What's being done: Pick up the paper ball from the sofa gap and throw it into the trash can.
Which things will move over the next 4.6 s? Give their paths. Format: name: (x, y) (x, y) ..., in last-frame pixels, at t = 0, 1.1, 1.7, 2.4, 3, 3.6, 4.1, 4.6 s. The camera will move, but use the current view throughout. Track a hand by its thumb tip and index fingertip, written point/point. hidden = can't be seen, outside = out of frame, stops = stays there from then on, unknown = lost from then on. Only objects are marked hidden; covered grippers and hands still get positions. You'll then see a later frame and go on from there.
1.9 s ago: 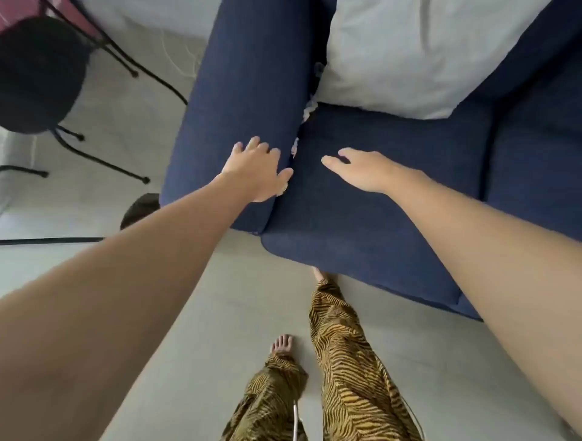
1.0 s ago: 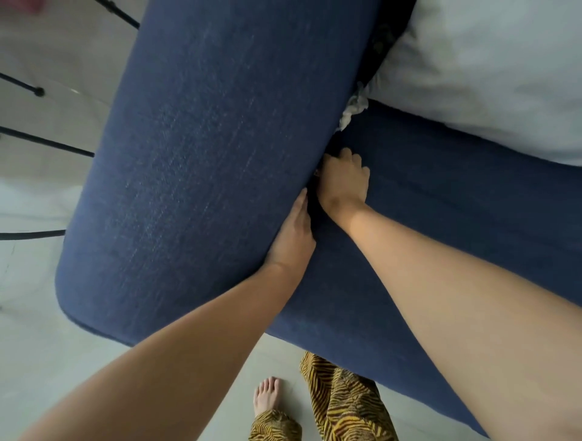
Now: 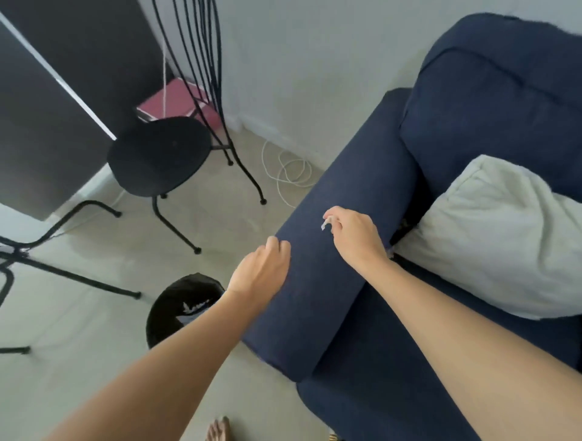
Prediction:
crumpled white paper ball: (326, 222) (180, 308) hidden hidden hidden hidden hidden hidden
left hand: (263, 265)/(274, 265) (148, 332)/(146, 314) (139, 281)/(136, 267) (383, 265)/(370, 228) (395, 268)/(400, 247) (386, 271)/(398, 251) (376, 266)/(375, 258) (390, 264)/(391, 261)
right hand: (339, 217)/(326, 219) (185, 309)/(189, 311) (166, 270)/(187, 250) (435, 273)/(450, 254) (434, 258)/(436, 248) (396, 222)/(396, 222) (402, 219)/(398, 223) (410, 228)/(406, 234)

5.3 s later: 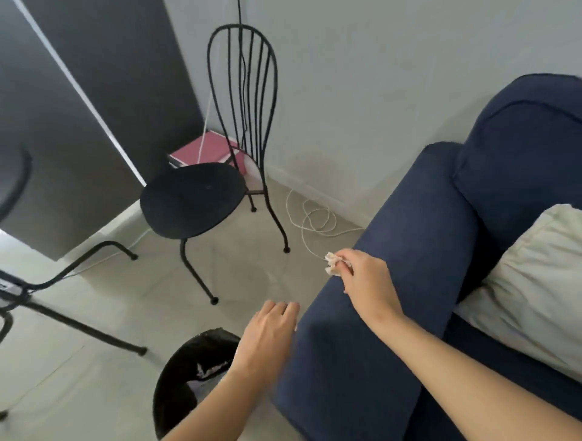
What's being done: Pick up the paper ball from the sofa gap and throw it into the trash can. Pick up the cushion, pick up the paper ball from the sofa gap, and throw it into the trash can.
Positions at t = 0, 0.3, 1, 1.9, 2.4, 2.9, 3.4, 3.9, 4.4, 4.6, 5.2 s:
white cushion: (537, 291) (537, 291) (537, 291) (537, 291) (537, 291) (523, 296) (507, 414) outside outside stops
crumpled white paper ball: (335, 264) (236, 332) (218, 375) hidden hidden hidden hidden hidden hidden hidden hidden
left hand: (291, 329)/(295, 325) (194, 376)/(190, 375) (165, 400)/(163, 367) (296, 289)/(283, 262) outside/(533, 241) outside/(553, 245) (580, 322)/(559, 331) (534, 422)/(502, 409) outside/(551, 314) outside/(531, 304) (533, 319)/(497, 302)
right hand: (340, 260)/(334, 260) (237, 325)/(236, 330) (217, 376)/(215, 372) (331, 283)/(345, 262) outside outside outside outside outside outside outside

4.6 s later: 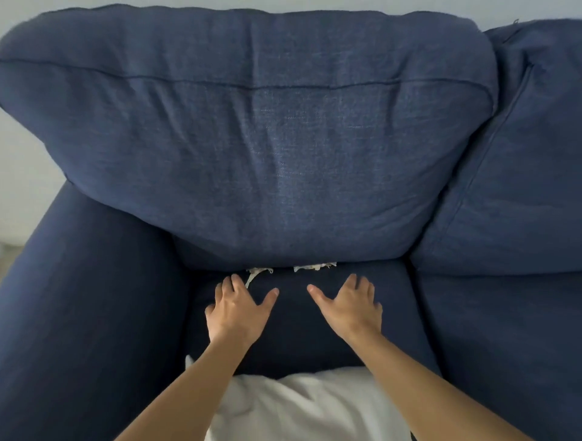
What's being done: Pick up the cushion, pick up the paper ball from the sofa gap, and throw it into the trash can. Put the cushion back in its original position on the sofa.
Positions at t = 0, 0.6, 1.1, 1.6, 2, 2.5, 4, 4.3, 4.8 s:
crumpled white paper ball: (257, 274) (261, 270) (257, 272) (207, 294) outside outside hidden hidden hidden
crumpled white paper ball: (315, 266) (316, 267) (326, 266) (297, 278) (32, 303) outside hidden hidden hidden
left hand: (275, 286)/(231, 271) (269, 267)/(239, 270) (250, 280)/(249, 277) (196, 296)/(201, 302) outside outside outside outside outside/(180, 378)
right hand: (311, 284)/(356, 273) (312, 263)/(329, 260) (330, 264)/(328, 262) (306, 275)/(301, 278) (28, 300)/(34, 307) outside outside outside (304, 422)/(357, 373)

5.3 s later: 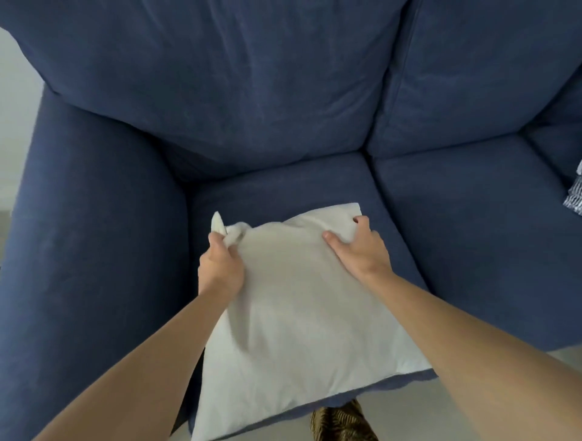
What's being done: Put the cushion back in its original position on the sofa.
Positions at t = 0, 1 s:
white cushion: (300, 314) (265, 112)
left hand: (230, 243)/(225, 244) (205, 75)/(175, 80)
right hand: (326, 229)/(354, 217) (312, 91)/(348, 61)

